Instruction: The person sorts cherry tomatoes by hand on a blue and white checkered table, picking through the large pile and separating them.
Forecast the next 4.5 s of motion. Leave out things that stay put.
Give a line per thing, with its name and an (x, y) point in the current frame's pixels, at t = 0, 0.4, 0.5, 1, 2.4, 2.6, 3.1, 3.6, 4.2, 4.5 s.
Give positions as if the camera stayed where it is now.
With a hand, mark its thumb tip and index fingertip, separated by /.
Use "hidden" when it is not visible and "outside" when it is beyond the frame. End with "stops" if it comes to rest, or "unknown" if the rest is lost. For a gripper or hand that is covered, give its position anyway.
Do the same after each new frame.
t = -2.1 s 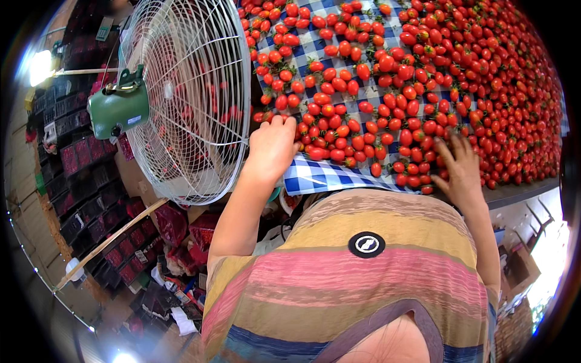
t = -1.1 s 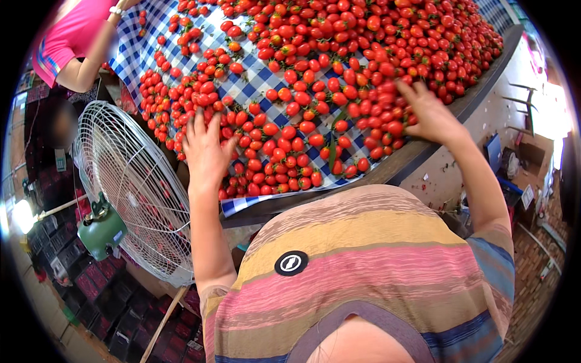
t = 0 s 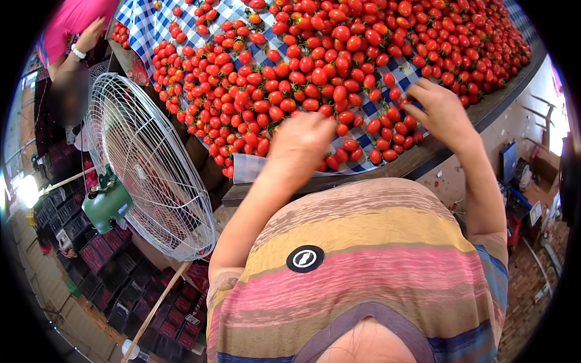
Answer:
handful of cherry tomatoes: hidden hidden hidden hidden (396, 79) (405, 74) (405, 75) (418, 71) (403, 77) (461, 94)
left hand: (324, 140)/(326, 130) (340, 153)/(342, 144) (349, 143)/(353, 134) (321, 116)/(316, 99) (307, 148)/(307, 137) (388, 152)/(392, 142) (268, 157)/(260, 137) (378, 71)/(378, 49) (250, 114)/(229, 95) (340, 109)/(338, 93)
right hand: (405, 112)/(408, 102) (402, 141)/(408, 125) (405, 128)/(409, 112) (361, 102)/(354, 81) (396, 57)/(380, 53) (406, 52)/(391, 47) (407, 54)/(393, 48) (418, 50)/(404, 44) (403, 52)/(391, 51) (467, 81)/(459, 73)

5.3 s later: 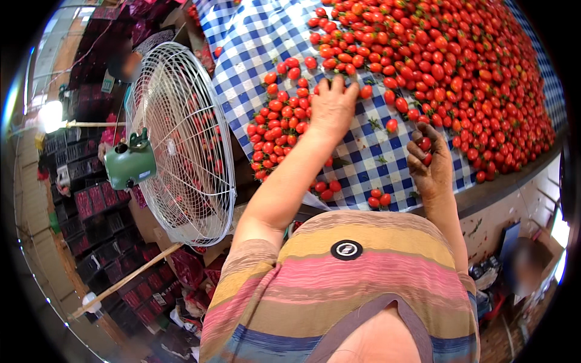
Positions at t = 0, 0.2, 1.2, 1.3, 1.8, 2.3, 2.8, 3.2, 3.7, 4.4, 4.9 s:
handful of cherry tomatoes: (425, 150) (413, 150) (383, 139) (387, 135) (384, 143) (395, 137) (427, 127) (419, 146) (496, 241) hidden hidden
left hand: (348, 100)/(350, 86) (339, 101)/(336, 89) (345, 51)/(346, 42) (336, 54)/(335, 45) (343, 76)/(342, 64) (356, 95)/(359, 80) (380, 144)/(379, 134) (411, 130)/(410, 106) (283, 164)/(274, 153) (284, 168)/(281, 149) (328, 173)/(328, 144)
right hand: (430, 128)/(420, 125) (414, 126)/(404, 126) (388, 127)/(384, 116) (392, 124)/(389, 114) (388, 128)/(380, 122) (415, 115)/(390, 111) (448, 115)/(435, 106) (432, 127)/(413, 116) (507, 237)/(504, 222) (517, 201)/(526, 197) (418, 56)/(427, 38)

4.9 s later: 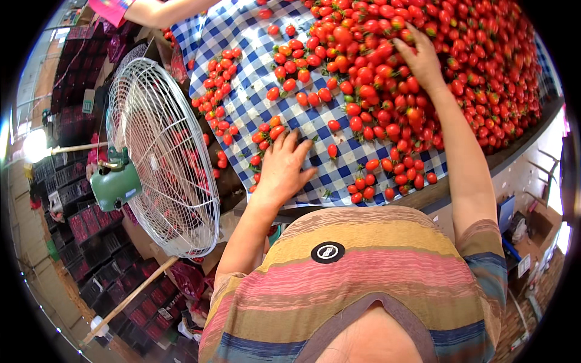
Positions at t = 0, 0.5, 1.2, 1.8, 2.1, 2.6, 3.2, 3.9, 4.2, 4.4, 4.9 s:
handful of cherry tomatoes: hidden hidden hidden hidden hidden hidden hidden (389, 128) (382, 134) (391, 134) (416, 124)
long green leaf: hidden (291, 144) (301, 142) (315, 166) (315, 166) (290, 159) hidden hidden hidden (277, 169) (277, 169)
left hand: (312, 169)/(308, 140) (319, 190)/(320, 169) (299, 133)/(276, 101) (268, 166)/(261, 148) (285, 164)/(281, 159) (279, 168)/(277, 151) (358, 176)/(359, 164) (344, 92)/(336, 75) (356, 112)/(349, 94) (361, 138)/(356, 128) (287, 180)/(288, 169)
right hand: (394, 41)/(402, 22) (357, 153)/(342, 125) unknown

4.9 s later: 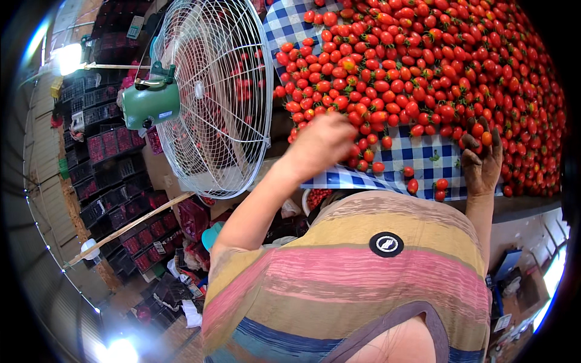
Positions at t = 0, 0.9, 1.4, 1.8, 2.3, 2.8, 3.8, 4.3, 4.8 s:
handful of cherry tomatoes: (480, 136) (461, 135) (425, 124) (425, 130) (425, 133) (436, 127) (488, 248) hidden hidden
long green leaf: (334, 131) (334, 131) (334, 131) (334, 131) (334, 131) (334, 131) (334, 131) (319, 47) (312, 76)
left hand: (345, 145)/(350, 134) (358, 93)/(349, 72) (358, 86)/(356, 68) (354, 71)/(349, 56) (396, 98)/(393, 79) (328, 78)/(311, 62) (358, 159)/(358, 155) (329, 74)/(322, 61) (371, 109)/(366, 84)
right hand: (495, 134)/(480, 117) (475, 125)/(457, 114) (436, 104)/(417, 100) (442, 111)/(420, 105) (440, 111)/(418, 105) (455, 112)/(429, 99) (496, 249)/(494, 242) (522, 149)/(531, 136) (381, 94)/(382, 67)

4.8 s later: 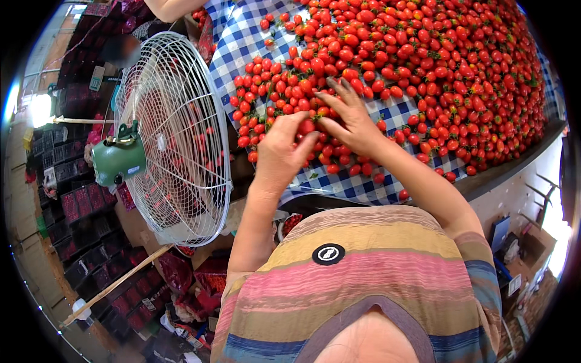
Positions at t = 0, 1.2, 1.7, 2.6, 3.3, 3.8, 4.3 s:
handful of cherry tomatoes: hidden (426, 123) (386, 138) (391, 127) (388, 126) (382, 136) (465, 156)
left hand: (317, 135)/(309, 114) (330, 96)/(337, 82) (355, 118)/(349, 100) (330, 152)/(333, 142) (324, 127)/(322, 118) (376, 132)/(372, 116) (302, 94)/(299, 73)
right hand: (326, 120)/(323, 94) (431, 111)/(420, 104) (395, 115)/(372, 115) (406, 111)/(387, 109) (399, 110)/(381, 110) (384, 118)/(367, 117) (484, 148)/(470, 129)

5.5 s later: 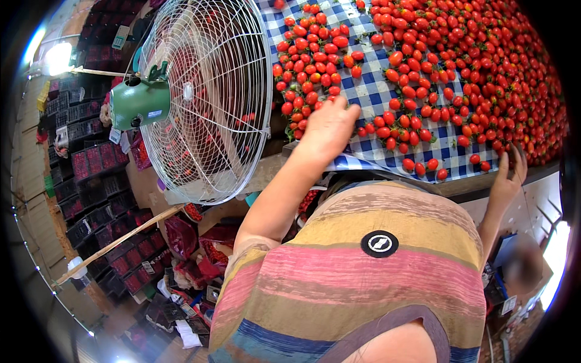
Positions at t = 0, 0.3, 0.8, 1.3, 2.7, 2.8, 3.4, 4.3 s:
handful of cherry tomatoes: hidden hidden (447, 112) (438, 111) (477, 110) (477, 110) (469, 126) (482, 122)
left hand: (346, 121)/(348, 113) (354, 123)/(361, 111) (338, 68)/(337, 59) (388, 88)/(391, 70) (395, 165)/(406, 154) (372, 157)/(381, 144) (417, 82)/(425, 74) (450, 47)/(444, 28)
right hand: (506, 155)/(512, 146) (437, 133)/(433, 122) (449, 98)/(434, 96) (450, 101)/(435, 95) (488, 102)/(478, 89) (489, 103)/(480, 89) (481, 117)/(471, 106) (499, 122)/(484, 102)

